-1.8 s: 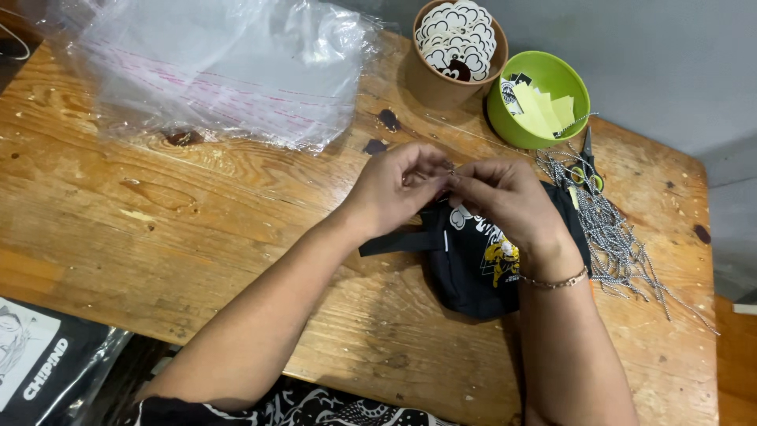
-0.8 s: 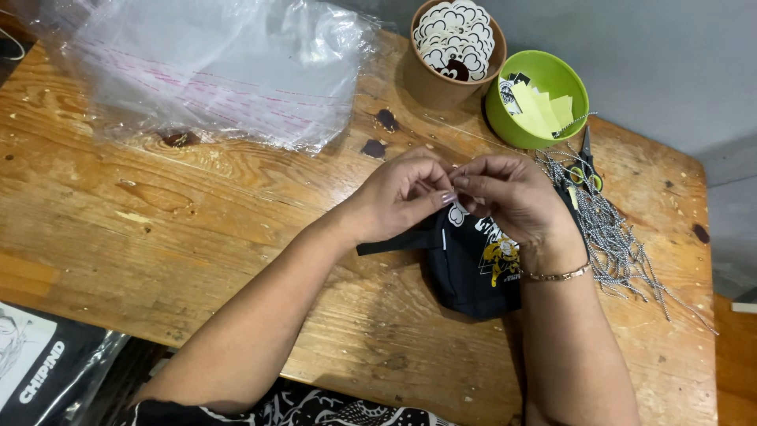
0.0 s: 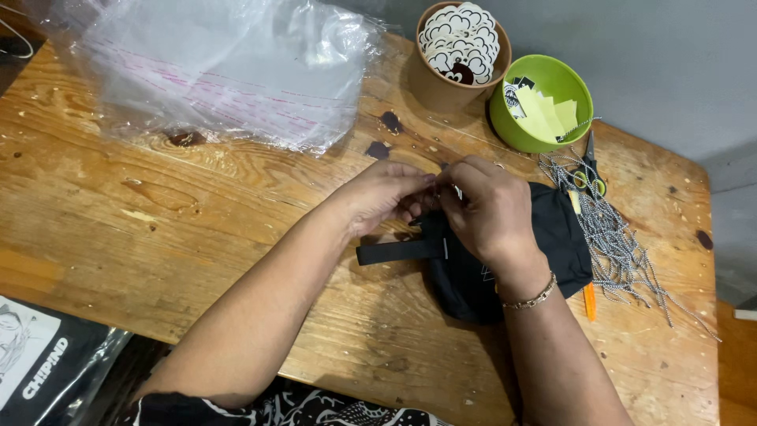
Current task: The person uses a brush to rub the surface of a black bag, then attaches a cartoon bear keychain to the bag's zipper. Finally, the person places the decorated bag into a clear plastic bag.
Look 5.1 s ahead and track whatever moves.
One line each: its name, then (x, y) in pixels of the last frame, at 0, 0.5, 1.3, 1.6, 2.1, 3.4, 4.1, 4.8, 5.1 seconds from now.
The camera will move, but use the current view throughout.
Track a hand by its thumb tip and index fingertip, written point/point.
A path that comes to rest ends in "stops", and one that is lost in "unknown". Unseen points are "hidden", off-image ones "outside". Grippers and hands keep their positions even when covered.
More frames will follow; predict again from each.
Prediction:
cartoon skull-and-bones tag keychain: (455, 192) (455, 190) (456, 202) (454, 202) (463, 206) (464, 205) (457, 198) (467, 201) (466, 198)
left hand: (437, 180)/(440, 187) (436, 177)/(432, 182) (437, 184)/(436, 189) (440, 184)/(437, 189) (438, 182)/(436, 180) (441, 191)/(447, 188) (436, 196)/(440, 188) (442, 192)/(445, 190) (440, 185)/(443, 186)
right hand: (442, 188)/(438, 187) (450, 203)/(443, 197) (445, 191)/(451, 173) (438, 197)/(435, 190) (444, 184)/(440, 178) (452, 194)/(452, 187) (450, 197)/(447, 187) (451, 187)/(447, 191) (449, 183)/(443, 187)

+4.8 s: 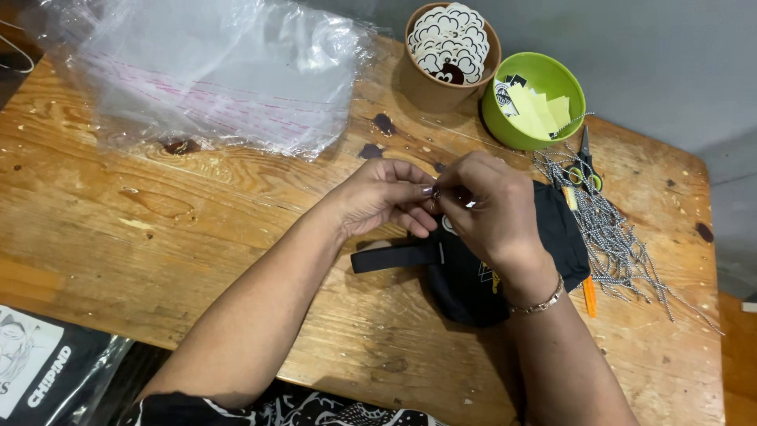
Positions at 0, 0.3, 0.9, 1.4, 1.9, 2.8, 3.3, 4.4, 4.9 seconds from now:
cartoon skull-and-bones tag keychain: (459, 200) (457, 197) (456, 194) (448, 185) (454, 188) (443, 250) (461, 242) (467, 253) (473, 250)
left hand: (435, 192)/(438, 190) (431, 185)/(435, 186) (429, 182)/(433, 184) (420, 170)/(426, 176) (419, 171)/(421, 177) (431, 209)/(428, 193) (430, 214)/(440, 206) (438, 246)/(438, 224) (433, 248)/(436, 230)
right hand: (442, 186)/(438, 191) (439, 183)/(433, 187) (445, 180)/(439, 169) (438, 182)/(438, 166) (451, 191)/(448, 173) (432, 232)/(432, 225) (439, 225)/(436, 222) (438, 248)/(442, 216) (433, 249)/(444, 228)

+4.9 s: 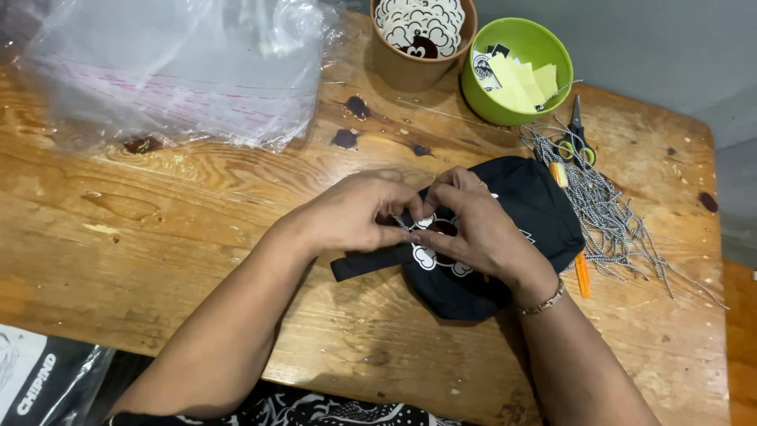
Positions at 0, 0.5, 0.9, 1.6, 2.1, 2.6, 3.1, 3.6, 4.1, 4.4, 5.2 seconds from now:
black zip pouch with yellow and white print: (491, 239) (494, 238) (493, 240) (477, 254) (482, 234) (474, 244) (465, 243) (464, 235) (448, 234) (437, 242) (424, 250)
cartoon skull-and-bones tag keychain: (441, 241) (447, 240) (451, 244) (451, 250) (450, 226) (450, 226) (450, 226) (450, 226) (450, 226) (394, 191) (384, 184)
left hand: (411, 239)/(414, 219) (403, 231)/(398, 226) (392, 229)/(387, 226) (375, 208)/(382, 195) (435, 204)/(404, 165) (432, 277)/(413, 166) (456, 247)/(442, 211) (440, 232)/(432, 174) (414, 211)/(402, 171) (409, 200)/(388, 165) (451, 175)/(445, 169)
right hand: (415, 239)/(425, 216) (416, 237)/(427, 216) (417, 237)/(430, 218) (475, 194)/(473, 182) (497, 175)/(503, 166) (470, 232)/(467, 225) (505, 203)/(504, 188) (506, 202)/(503, 194) (490, 215)/(494, 206) (488, 231)/(492, 221) (535, 76)/(535, 75)

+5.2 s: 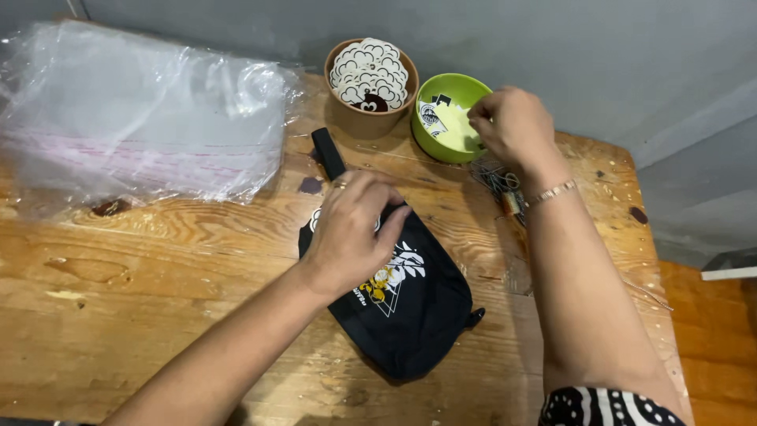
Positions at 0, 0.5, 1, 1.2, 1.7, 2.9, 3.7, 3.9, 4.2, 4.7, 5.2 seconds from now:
black zip pouch with yellow and white print: (390, 282) (390, 279) (390, 279) (390, 279) (390, 279) (390, 279) (369, 272) stops
black CHIPIND logo sticker: hidden hidden hidden (476, 99) (425, 217) (386, 256) (402, 273) (393, 289) (379, 282) (341, 288) (336, 287)
left hand: (406, 211)/(400, 205) (458, 127)/(456, 129) (446, 74)/(453, 116) (470, 95)/(462, 109) (395, 218)/(415, 215) (382, 273)/(382, 262) (365, 315)/(339, 278) (367, 307)/(343, 268) (368, 311)/(339, 270) (334, 298)/(303, 266) (335, 301)/(314, 254)
right hand: (473, 119)/(472, 117) (455, 112)/(454, 114) (459, 92)/(462, 85) (453, 120)/(452, 110) (450, 202)/(438, 201) (409, 274)/(401, 262) (429, 298)/(422, 290) (419, 298)/(413, 295) (393, 304)/(389, 285) (352, 307)/(348, 285) (347, 316)/(346, 290)

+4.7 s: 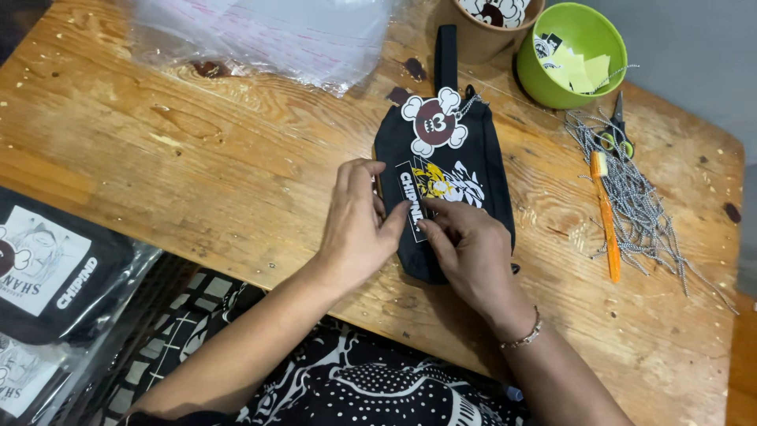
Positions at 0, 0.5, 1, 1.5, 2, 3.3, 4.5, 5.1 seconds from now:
black zip pouch with yellow and white print: (444, 189) (444, 189) (443, 191) (441, 200) (452, 212) (466, 238) stops
black CHIPIND logo sticker: (412, 201) (409, 197) (407, 199) (402, 201) (412, 202) (432, 217) stops
left hand: (405, 207)/(382, 169) (408, 209)/(400, 157) (420, 216)/(414, 181) (403, 213)/(398, 166) (410, 222)/(405, 181) (318, 64)/(307, 63) (391, 36)/(331, 11) (399, 31)/outside
right hand: (422, 219)/(423, 197) (417, 225)/(421, 201) (489, 208)/(489, 195) (496, 234)/(492, 222) (502, 229)/(504, 216) (382, 91)/(380, 71) outside outside

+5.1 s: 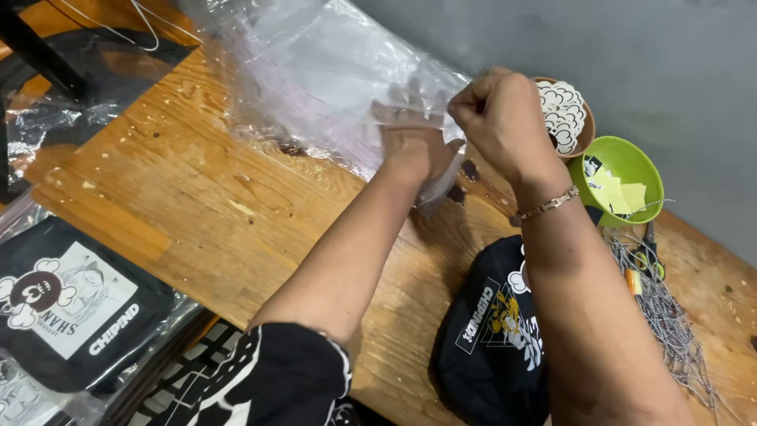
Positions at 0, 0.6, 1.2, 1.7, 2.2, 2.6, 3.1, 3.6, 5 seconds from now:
single clear plastic bag: (367, 83) (370, 72) (382, 69) (388, 50) (441, 73) (487, 94) (421, 195) (466, 217) (424, 219)
left hand: (464, 141)/(436, 107) (463, 148)/(455, 113) (449, 162)/(447, 132) (469, 156)/(440, 108) (458, 141)/(428, 102) (468, 147)/(427, 104) (424, 152)/(421, 124) (477, 158)/(506, 166) (470, 310)/(468, 276)
right hand: (459, 109)/(451, 109) (454, 89)/(481, 96) (482, 98)/(477, 76) (505, 28)/(502, 31) unknown

